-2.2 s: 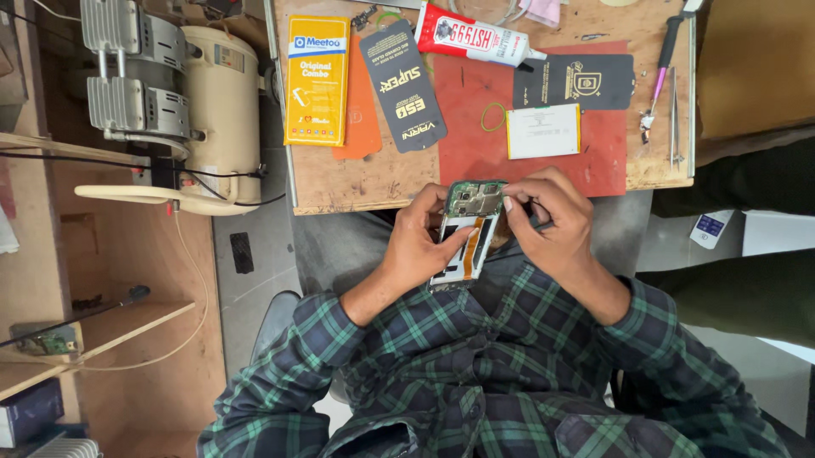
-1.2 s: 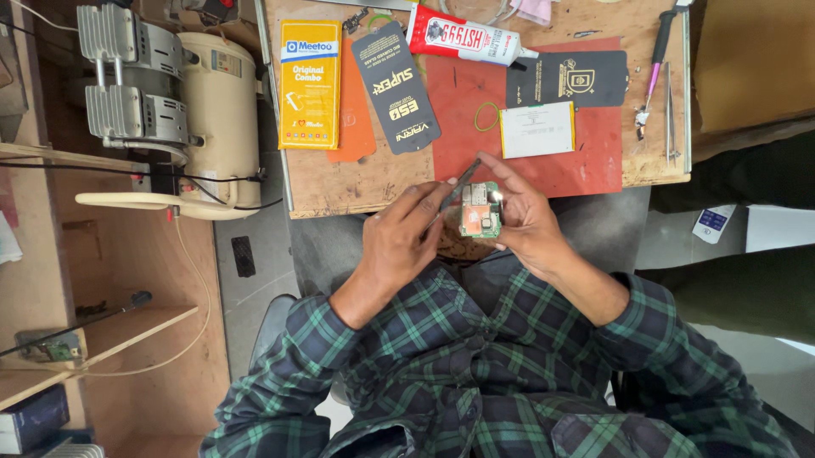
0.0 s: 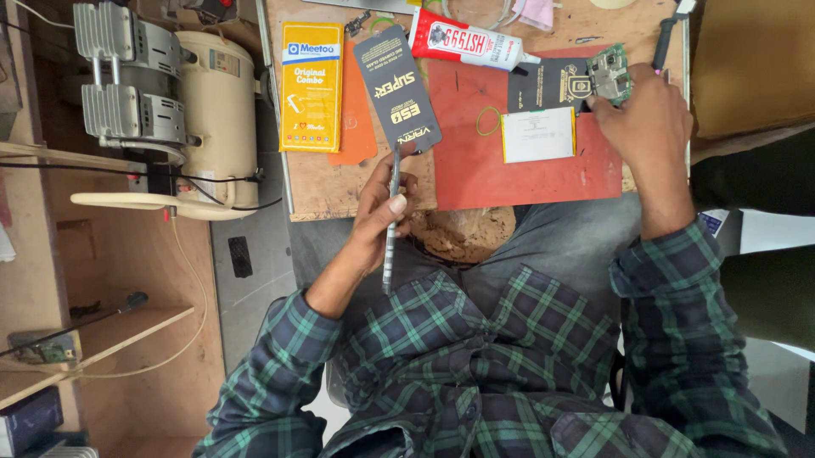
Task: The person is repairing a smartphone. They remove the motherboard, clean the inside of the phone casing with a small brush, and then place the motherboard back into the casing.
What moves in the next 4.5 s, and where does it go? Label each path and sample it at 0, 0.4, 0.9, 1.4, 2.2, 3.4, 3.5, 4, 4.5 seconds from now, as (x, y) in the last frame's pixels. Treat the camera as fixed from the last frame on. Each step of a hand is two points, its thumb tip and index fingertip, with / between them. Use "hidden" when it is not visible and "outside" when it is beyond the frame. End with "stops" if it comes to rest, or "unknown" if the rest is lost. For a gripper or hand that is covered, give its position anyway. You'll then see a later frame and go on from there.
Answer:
smartphone casing: (392, 219) (381, 201) (390, 198) (385, 191) (379, 143) (398, 150) (397, 151) (390, 152) (389, 151)
white phone battery with yellow edges: (539, 135) (539, 135) (550, 100) (547, 84) stops
green rubber band: (488, 121) (488, 121) (488, 121) (478, 152) (581, 87) stops
small thin cleaning tool: hidden hidden hidden hidden hidden hidden (579, 53) (622, 60) (624, 73)
left hand: (398, 198)/(408, 146) (362, 179)/(401, 141) (372, 164)/(413, 142) (352, 156)/(405, 133) (323, 110)/(385, 75) (351, 126)/(377, 85) (349, 126)/(377, 85) (343, 128)/(372, 88) (343, 128)/(371, 88)
right hand: (599, 100)/(628, 79) (594, 106)/(624, 60) (537, 131)/(537, 91) (490, 158)/(490, 151) (593, 65)/(597, 57) (532, 63)/(529, 71) (576, 64)/(565, 71) (626, 74)/(598, 87) (633, 86)/(606, 105)

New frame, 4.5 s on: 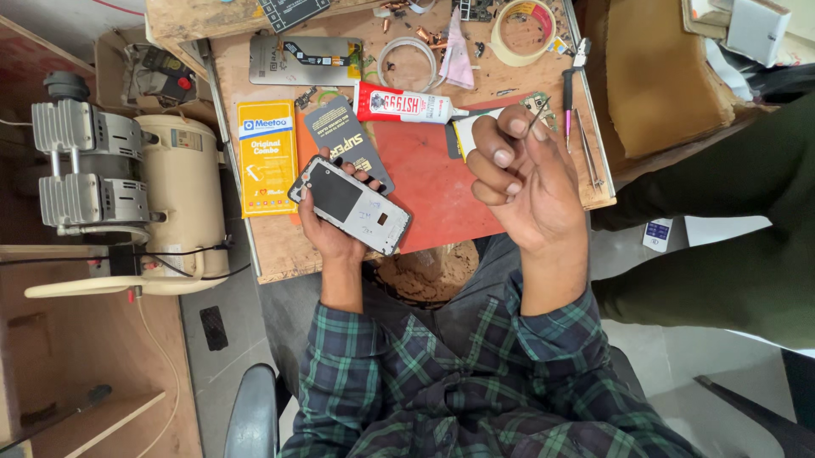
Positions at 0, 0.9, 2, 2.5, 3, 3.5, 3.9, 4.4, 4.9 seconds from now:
smartphone casing: (350, 205) (349, 207) (355, 208) (361, 210) (361, 206) (426, 206) stops
small thin cleaning tool: (531, 121) (517, 136) hidden hidden hidden (452, 160) (443, 173) (420, 155) (415, 157)
left hand: (303, 190)/(326, 150) (301, 190)/(324, 151) (308, 190)/(332, 152) (314, 194)/(338, 157) (322, 188)/(339, 149) (433, 197)/(414, 144) (429, 196)/(414, 149) stops
right hand: (540, 130)/(523, 147) (527, 144)/(529, 151) unknown

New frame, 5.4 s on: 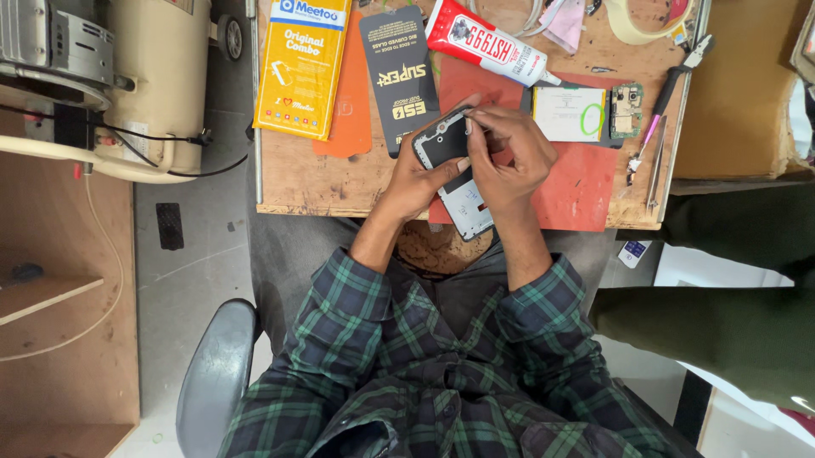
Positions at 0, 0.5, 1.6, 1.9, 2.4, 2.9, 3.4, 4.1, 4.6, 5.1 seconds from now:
small thin cleaning tool: (469, 114) (480, 112) (472, 115) (473, 114) (479, 112) (468, 116) (465, 121) (437, 135) (474, 116) (480, 106)
right hand: (473, 119)/(479, 115) (487, 121)/(487, 117) (477, 123)/(482, 120) (478, 119)/(486, 115) (473, 122)/(481, 122) (464, 124)/(474, 124) (482, 130)/(474, 124) (463, 133)/(462, 133) (474, 122)/(482, 120) (480, 112)/(488, 106)

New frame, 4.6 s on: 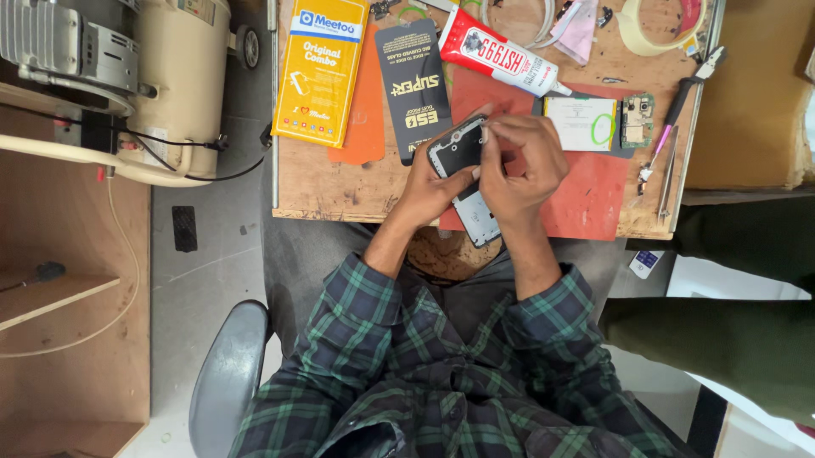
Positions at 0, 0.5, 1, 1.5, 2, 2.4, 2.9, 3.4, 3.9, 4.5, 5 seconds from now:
smartphone casing: (470, 179) (469, 180) (468, 180) (466, 181) (466, 182) (468, 182) (535, 214) (514, 185) (539, 199) stops
small thin cleaning tool: (485, 125) (491, 115) (483, 119) (482, 119) (495, 122) (497, 122) (522, 138) (549, 156) (580, 176) (490, 196) (488, 196)
left hand: (477, 173)/(482, 123) (478, 171)/(481, 127) (478, 172)/(481, 119) (476, 174)/(481, 122) (471, 176)/(479, 116) (476, 173)/(479, 113) (542, 249)/(520, 191) (489, 191)/(488, 161) (502, 224)/(479, 169) (501, 237)/(469, 188) (500, 234)/(471, 190)
right hand: (485, 131)/(493, 129) (491, 121)/(499, 115) (488, 123)/(498, 118) (483, 122)/(496, 120) (490, 125)/(499, 124) (497, 125)/(507, 130) (778, 179)/(775, 175) (787, 180)/(766, 172) (584, 175)/(591, 176) (493, 195)/(502, 190) (490, 197)/(499, 192)

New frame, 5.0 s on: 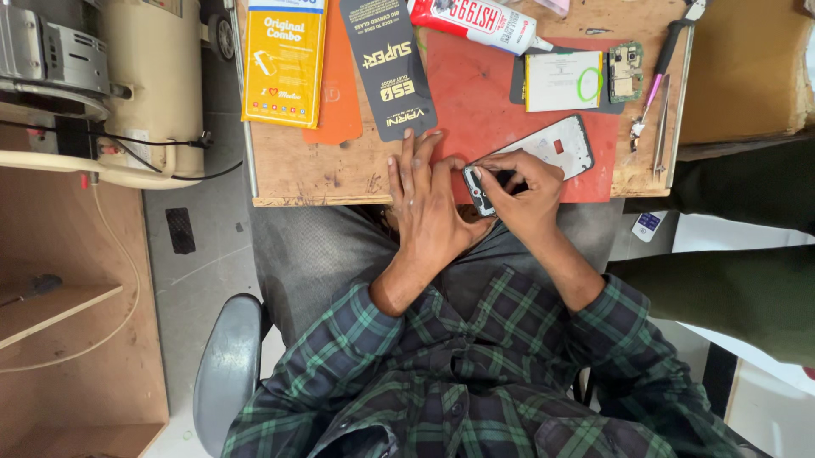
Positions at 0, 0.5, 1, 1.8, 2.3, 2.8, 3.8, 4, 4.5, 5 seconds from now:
small thin cleaning tool: (476, 168) (485, 162) (477, 171) (490, 165) (514, 154) (489, 166) (493, 169) (512, 152) (498, 159) (510, 157)
left hand: (492, 206)/(459, 163) (489, 208)/(462, 166) (491, 204)/(466, 166) (496, 205)/(469, 168) (498, 209)/(470, 165) (492, 207)/(471, 165) (489, 202)/(470, 169) (495, 213)/(471, 171) (497, 210)/(471, 167) (501, 221)/(470, 169)
right hand: (479, 169)/(487, 163) (483, 166)/(493, 166) (494, 173)/(488, 172) (508, 166)/(501, 167) (528, 155)/(524, 155) (494, 168)/(504, 169) (498, 163)/(505, 171) (495, 161)/(503, 168) (504, 157)/(512, 165) (512, 158)/(521, 156)

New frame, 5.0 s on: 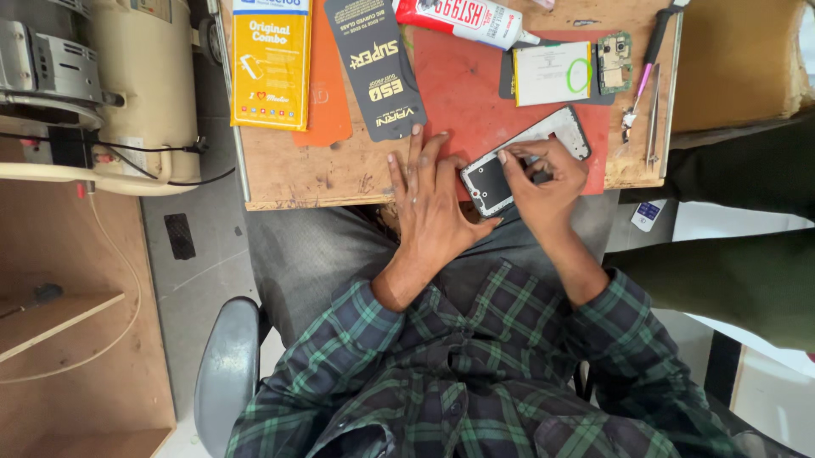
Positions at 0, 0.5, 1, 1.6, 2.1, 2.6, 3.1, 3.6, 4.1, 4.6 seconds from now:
small thin cleaning tool: (503, 151) (492, 156) (480, 163) (474, 167) (478, 166) (472, 168) (468, 170) (466, 176) (463, 180) (473, 172)
left hand: (496, 216)/(463, 165) (494, 208)/(464, 164) (492, 200)/(462, 163) (486, 195)/(462, 166) (491, 196)/(462, 166) (482, 189)/(462, 165) (493, 201)/(461, 166) (492, 203)/(464, 164) (480, 199)/(462, 167) (488, 196)/(459, 165)
right hand: (505, 152)/(514, 151) (493, 156)/(504, 160) (487, 159)/(496, 162) (482, 166)/(492, 167) (480, 167)/(490, 170) (476, 171)/(485, 174) (489, 173)/(487, 173) (495, 173)/(489, 174) (472, 179)/(475, 179) (481, 169)/(491, 176)

